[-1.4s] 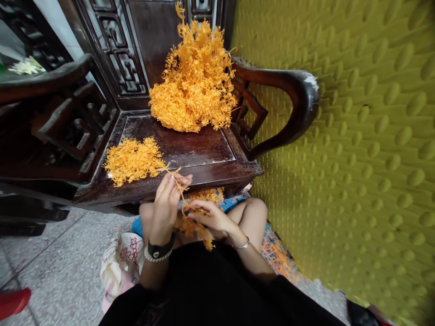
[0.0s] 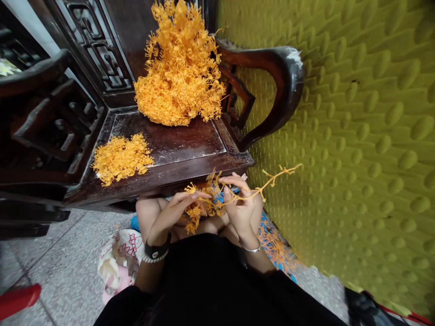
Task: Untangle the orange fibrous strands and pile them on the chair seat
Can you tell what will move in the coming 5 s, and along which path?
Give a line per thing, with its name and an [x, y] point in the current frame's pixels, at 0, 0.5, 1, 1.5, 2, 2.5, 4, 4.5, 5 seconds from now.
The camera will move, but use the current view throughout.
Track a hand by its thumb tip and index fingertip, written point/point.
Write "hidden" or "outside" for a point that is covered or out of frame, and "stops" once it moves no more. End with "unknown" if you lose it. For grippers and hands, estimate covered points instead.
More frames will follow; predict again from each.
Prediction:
orange plastic branching sprig: [207, 204] [185, 227] [193, 226] [194, 218] [197, 213] [186, 204] [196, 223] [196, 212] [196, 202]
small orange plastic floret: hidden hidden hidden hidden hidden [205, 149] [194, 154] stops
small orange plastic floret: hidden hidden hidden hidden hidden hidden hidden [208, 168] [203, 154]
left hand: [199, 194]/[208, 200] [187, 197]/[186, 216] [196, 202]/[200, 212] [192, 200]/[192, 212] [192, 205]/[191, 221] [173, 188]/[180, 189] [194, 202]/[193, 217] unknown
right hand: [225, 188]/[223, 182] [233, 193]/[231, 198] [195, 194]/[200, 196] [196, 201]/[197, 203] [195, 194]/[198, 200] [205, 151]/[203, 152] [201, 194]/[202, 200] [212, 166]/[209, 168] [208, 156]/[205, 155]

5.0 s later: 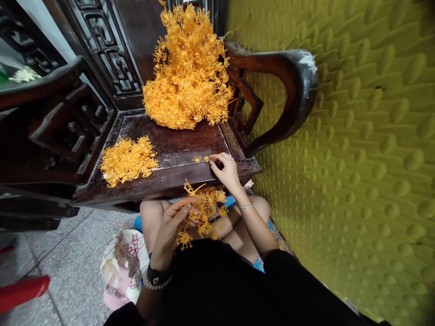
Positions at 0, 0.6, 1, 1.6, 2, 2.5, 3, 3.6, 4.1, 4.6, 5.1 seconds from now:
orange plastic branching sprig: [197, 210] [189, 204] [193, 207] [198, 201] [200, 198] [200, 200] [199, 201] [199, 208] [195, 199] [196, 191] [203, 195]
small orange plastic floret: hidden hidden hidden hidden hidden hidden hidden [224, 164] [219, 165] [214, 165] [214, 165]
left hand: [191, 206]/[194, 200] [190, 205]/[188, 191] [191, 203]/[195, 196] [204, 206]/[205, 205] [204, 206]/[205, 206] [204, 211]/[208, 215] [200, 208]/[205, 216] [197, 211]/[197, 223] [184, 201]/[185, 214] [196, 197]/[197, 207] [207, 198]/[201, 203]
right hand: [212, 161]/[209, 160] [195, 217]/[195, 209] [197, 206]/[201, 210] [204, 196]/[207, 200] [206, 200]/[204, 191] [207, 211]/[207, 210] [206, 208]/[201, 210] [223, 166]/[222, 164] [219, 172]/[212, 168] [198, 199]/[204, 201] [206, 190]/[210, 198]

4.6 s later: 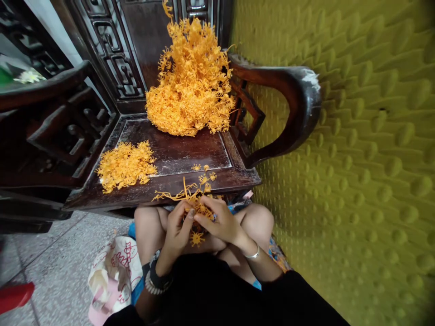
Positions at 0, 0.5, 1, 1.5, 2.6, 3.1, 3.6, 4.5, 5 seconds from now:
orange plastic branching sprig: [192, 204] [199, 207] [191, 201] [183, 189] [201, 196] [175, 193] [170, 188] [196, 192] [179, 192]
small orange plastic floret: hidden hidden [235, 184] [215, 167] hidden hidden hidden hidden hidden
left hand: [191, 210]/[193, 220] [203, 212]/[197, 216] [193, 210]/[195, 222] [187, 196]/[190, 205] [195, 200]/[194, 214] [175, 198]/[180, 206] [177, 195]/[182, 202] [188, 202]/[191, 220] [151, 208]/[154, 229]
right hand: [193, 213]/[200, 215] [203, 203]/[206, 211] [228, 183]/[228, 198] [214, 166]/[210, 166] [216, 191]/[220, 213] [218, 168]/[222, 176] [198, 212]/[205, 199] [220, 209]/[213, 225] [206, 166]/[210, 172]

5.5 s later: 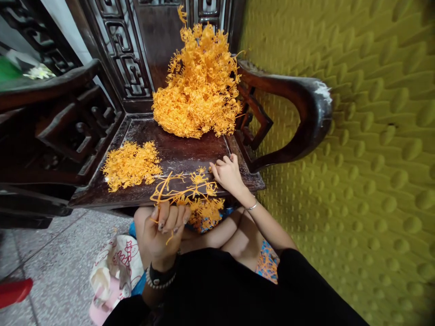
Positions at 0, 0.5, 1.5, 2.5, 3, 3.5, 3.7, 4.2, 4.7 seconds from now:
orange plastic branching sprig: [185, 193] [187, 196] [199, 206] [237, 180] [203, 189] [276, 157] [253, 165] [238, 174] [308, 165]
handful of orange plastic florets: hidden hidden hidden [191, 203] [194, 207] [190, 230] [185, 219] [212, 205] hidden
left hand: [158, 207]/[160, 227] [161, 209]/[161, 228] [148, 239]/[134, 198] [194, 210]/[199, 223] [203, 211]/[199, 223] [189, 226]/[190, 241] [191, 212]/[190, 227] [212, 197]/[216, 202] unknown
right hand: [210, 165]/[213, 173] [210, 166]/[213, 165] [205, 200]/[205, 199] [257, 173]/[260, 172] [209, 186]/[208, 184] [270, 163]/[278, 168] [260, 166]/[263, 169] [239, 173]/[242, 176] [307, 174]/[308, 180]

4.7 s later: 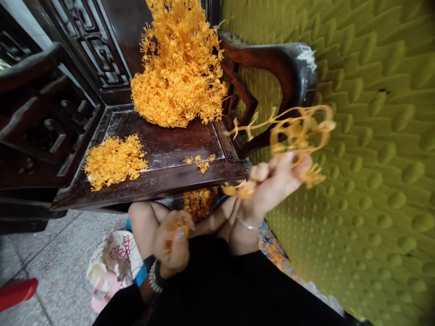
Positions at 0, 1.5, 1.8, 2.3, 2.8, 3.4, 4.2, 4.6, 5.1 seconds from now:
orange plastic branching sprig: [289, 145] [270, 144] [269, 144] [240, 155] [259, 139] [229, 155] [230, 158] [222, 159] [211, 161]
handful of orange plastic florets: hidden [190, 241] [191, 214] [196, 210] [200, 225] [179, 205] [171, 229] [165, 240] [175, 208]
right hand: [288, 154]/[289, 161] [278, 141]/[275, 152] [275, 146]/[270, 156] [244, 161]/[243, 164] [270, 144]/[269, 152] [232, 166]/[229, 154] [222, 170]/[231, 154] [213, 169]/[222, 158] [212, 158]/[209, 162]

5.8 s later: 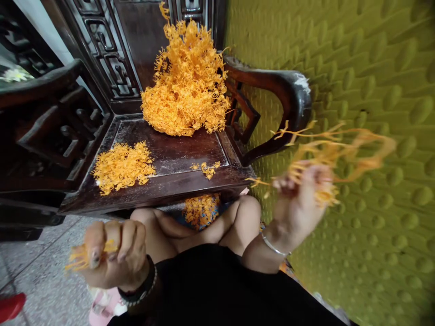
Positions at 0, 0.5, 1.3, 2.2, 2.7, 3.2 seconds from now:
orange plastic branching sprig: [323, 158] [230, 161] [280, 149] [74, 130] [258, 210] hidden
handful of orange plastic florets: [85, 256] [197, 194] [115, 190] [181, 172] [202, 167] [199, 168]
left hand: [88, 245]/[109, 252] [200, 187]/[205, 195] [118, 176]/[142, 184] [201, 162]/[201, 149] [204, 167]/[207, 164] [202, 168]/[203, 164]
right hand: [299, 163]/[298, 164] [224, 175]/[221, 168] [256, 164]/[257, 169] [112, 135]/[104, 134] [260, 212]/[262, 216] [280, 241]/[279, 246]

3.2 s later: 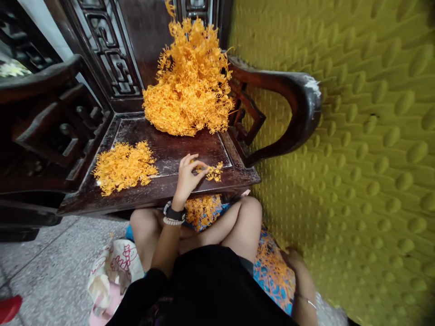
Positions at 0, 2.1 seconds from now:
left hand: [205, 171]/[206, 166] [200, 217]/[198, 213]
right hand: [281, 244]/[280, 249] [196, 212]/[197, 210]

